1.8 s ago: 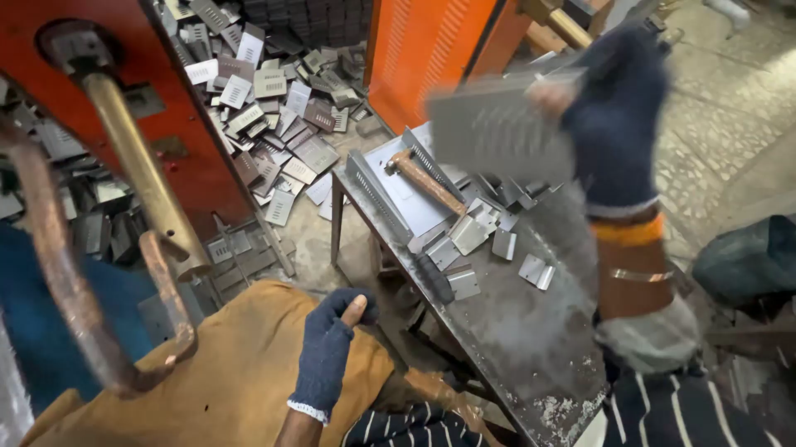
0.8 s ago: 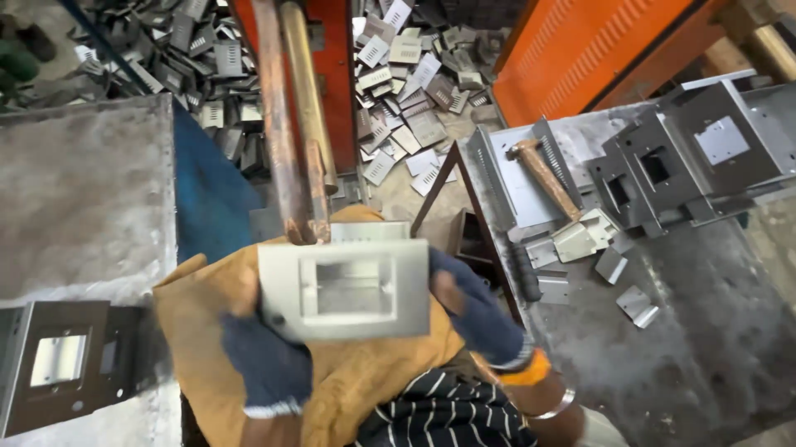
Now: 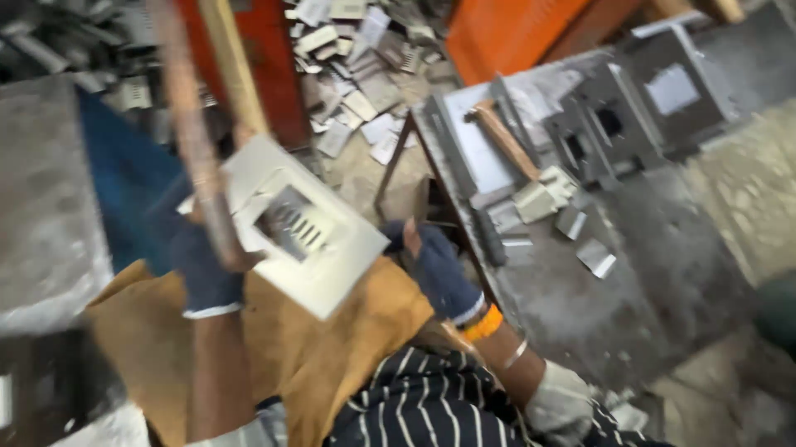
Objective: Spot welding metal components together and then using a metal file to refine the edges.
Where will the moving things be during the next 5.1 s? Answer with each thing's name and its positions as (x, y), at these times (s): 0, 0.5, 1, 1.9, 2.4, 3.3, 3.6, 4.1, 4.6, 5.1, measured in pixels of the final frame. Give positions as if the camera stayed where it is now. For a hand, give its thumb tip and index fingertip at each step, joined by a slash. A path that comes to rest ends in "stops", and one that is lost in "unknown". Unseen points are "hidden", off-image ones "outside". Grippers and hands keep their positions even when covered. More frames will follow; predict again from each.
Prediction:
vented metal housing with window: (296, 227) (272, 233) (278, 233) (309, 228) (307, 259) (323, 251) stops
small bent metal bracket: hidden (544, 199) (555, 196) (422, 230) (298, 263) (303, 250) stops
left hand: (182, 184)/(179, 164) (230, 242)/(172, 187) (198, 206)/(189, 201) (232, 172)/(241, 184) (228, 181)/(245, 202) (247, 189)/(251, 195) (247, 187)/(259, 193) (247, 187)/(261, 198) (249, 192)/(257, 203) (259, 200)/(243, 201)
right hand: (406, 242)/(400, 242) (527, 212)/(555, 189) (540, 199)/(546, 202) (368, 282)/(364, 264) (311, 260)/(292, 235) (303, 273)/(282, 254) (308, 271)/(288, 247) stops

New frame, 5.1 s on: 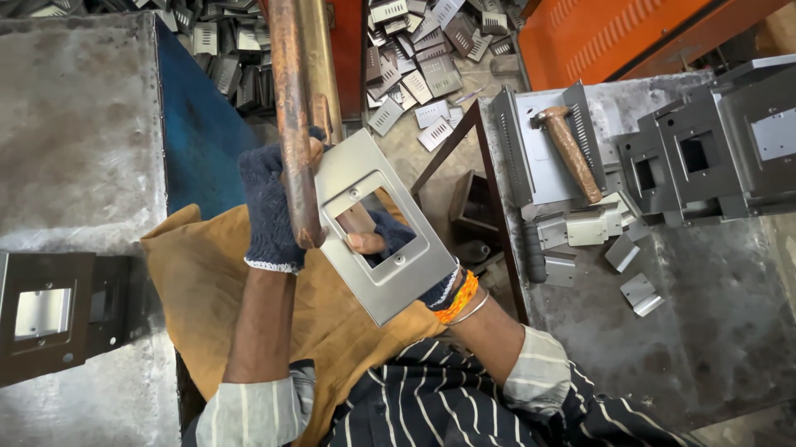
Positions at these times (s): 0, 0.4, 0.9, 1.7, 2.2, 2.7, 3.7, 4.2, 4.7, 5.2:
vented metal housing with window: (373, 226) (374, 226) (381, 227) (344, 177) (327, 162) (325, 167) (339, 181) (392, 211) (317, 308) outside
left hand: (314, 160)/(299, 158) (319, 158)/(303, 157) (307, 160)/(302, 158) (302, 226)/(238, 138) (330, 243)/(339, 191) (332, 245)/(341, 195) (299, 250)/(239, 150) (222, 242)/(246, 209) (209, 266)/(229, 316) outside
right hand: (351, 241)/(338, 210) (352, 240)/(336, 209) (357, 238)/(344, 224) (408, 161)/(388, 163) (382, 144)/(361, 143) (384, 148)/(364, 147) (400, 163)/(381, 164) (448, 179)/(426, 174) (360, 296)/(360, 286) (273, 345)/(264, 309)

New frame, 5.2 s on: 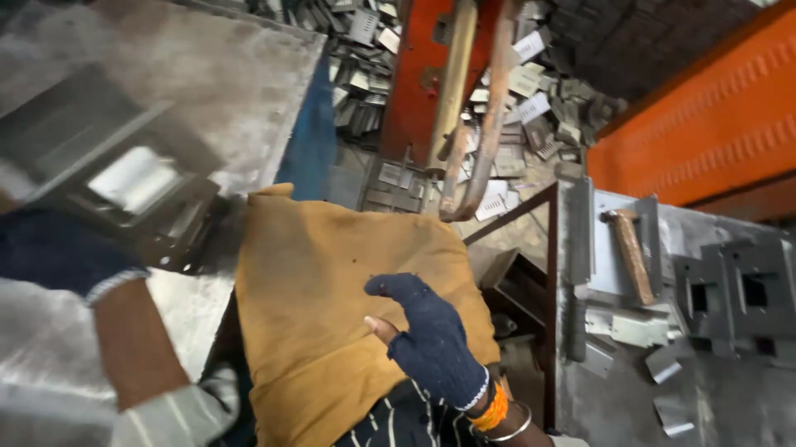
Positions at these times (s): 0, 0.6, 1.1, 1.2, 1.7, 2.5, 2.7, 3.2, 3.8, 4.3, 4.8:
vented metal housing with window: outside outside outside outside (753, 285) (516, 227) (455, 227) (421, 223) (412, 226) (499, 243) (482, 256)
small bent metal bracket: hidden hidden hidden hidden hidden (741, 375) (741, 375) (703, 386) (703, 337) (562, 240) (463, 255)
left hand: (34, 215)/(53, 221) (426, 256)/(425, 255) (600, 317)/(599, 319) (600, 315)/(599, 318) (577, 294)/(576, 277) (414, 164)/(403, 194) (387, 171)/(385, 173) (377, 228)/(361, 169) (364, 227)/(347, 174) (438, 180)/(421, 187) (431, 173)/(427, 193)
right hand: (372, 320)/(376, 286) (548, 288)/(558, 275) outside outside (782, 278)/(795, 282) (555, 239)/(537, 239) (572, 261)/(556, 260) (636, 343)/(673, 344) (729, 341)/(714, 335) (546, 255)/(546, 240) (470, 269)/(452, 249)

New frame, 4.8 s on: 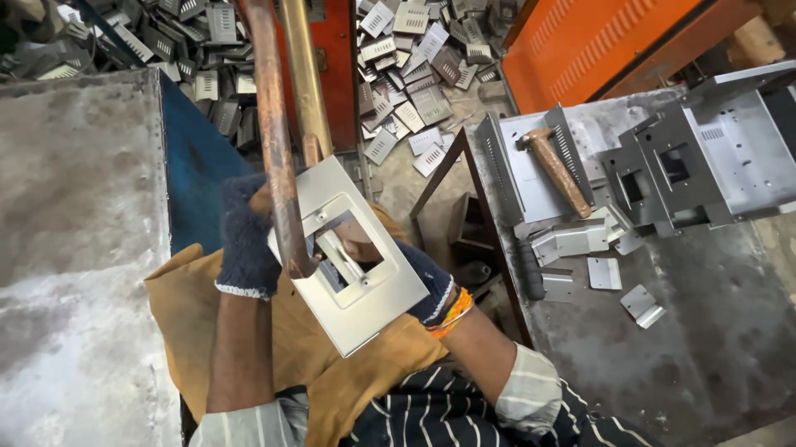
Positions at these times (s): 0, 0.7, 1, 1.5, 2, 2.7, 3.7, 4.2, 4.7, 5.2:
vented metal housing with window: (346, 255) (362, 257) (363, 259) (363, 259) (364, 254) (368, 250) (333, 213) (344, 212) (382, 259) (292, 328)
left hand: (281, 182)/(289, 202) (301, 207)/(283, 194) (301, 211)/(284, 195) (299, 193)/(301, 208) (295, 205)/(288, 191) (297, 208)/(286, 202) (233, 178)/(244, 215) (247, 194)/(262, 210) (234, 242)/(287, 232) (176, 320)/(200, 355)
right hand: (363, 258)/(343, 243) (341, 265)/(324, 249) (340, 264)/(324, 251) (338, 269)/(324, 249) (341, 256)/(326, 237) (386, 242)/(364, 226) (381, 251)/(364, 220) (379, 223)/(376, 213) (433, 249)/(418, 240) (320, 329)/(318, 313)

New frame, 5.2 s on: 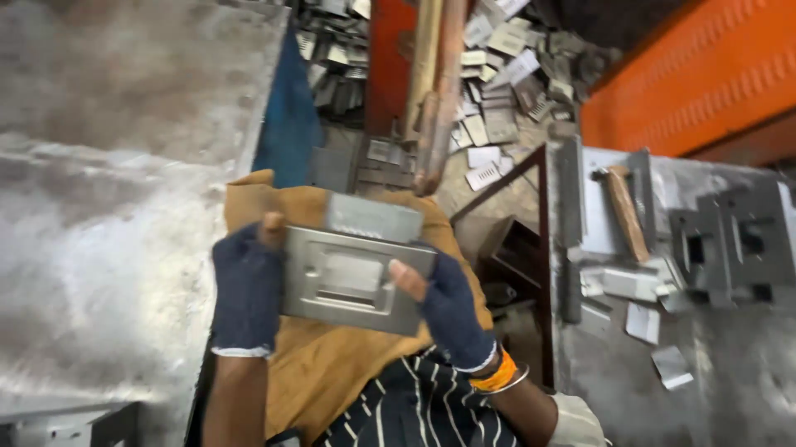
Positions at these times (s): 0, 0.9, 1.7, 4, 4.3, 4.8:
vented metal housing with window: (356, 267) (164, 229) stops
vented metal housing with window: outside outside outside (475, 298) (383, 264) (421, 187)
left hand: (279, 216)/(282, 256) (174, 235)/(154, 240) (555, 233)/(558, 241) unknown
right hand: (397, 268)/(394, 256) (382, 275)/(384, 271) (665, 237)/(678, 235) (596, 251)/(572, 245) (636, 252)/(565, 229) (500, 184)/(488, 176)

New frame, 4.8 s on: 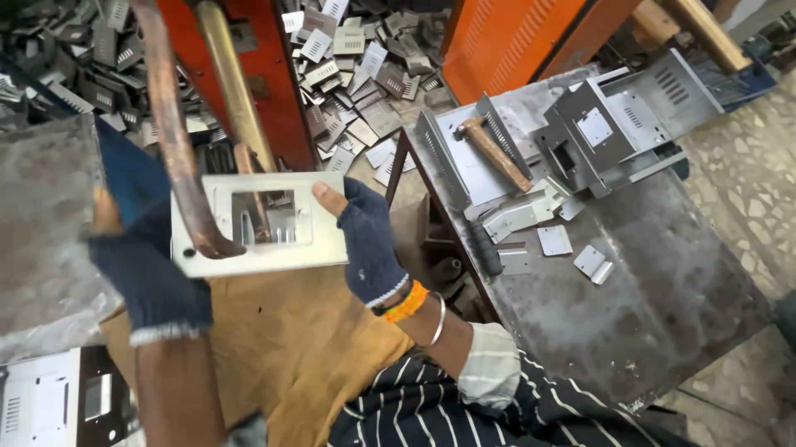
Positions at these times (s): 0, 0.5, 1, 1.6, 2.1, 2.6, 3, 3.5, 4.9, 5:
vented metal housing with window: (259, 223) (281, 199) (266, 206) (274, 212) (277, 212) (278, 210) (273, 210) (264, 222) (280, 229) (281, 232)
small bent metal bracket: hidden hidden hidden (515, 205) (516, 193) (410, 164) (352, 202) (327, 197) (277, 238) (278, 240)
left hand: (96, 196)/(156, 172) (169, 172)/(188, 166) (181, 184)/(184, 178) (193, 201)/(169, 196) (188, 195)/(188, 192) (205, 195)/(189, 184) (217, 186)/(220, 174) (198, 179)/(207, 204) (238, 186)/(227, 183) (239, 180)/(237, 189)
right hand: (320, 189)/(312, 186) (325, 220)/(316, 211) (469, 194)/(473, 191) (508, 211)/(544, 197) (506, 200)/(523, 200) (432, 173)/(410, 169) (352, 206)/(347, 185) (351, 211)/(320, 215) (276, 254)/(269, 241) (277, 255)/(270, 244)

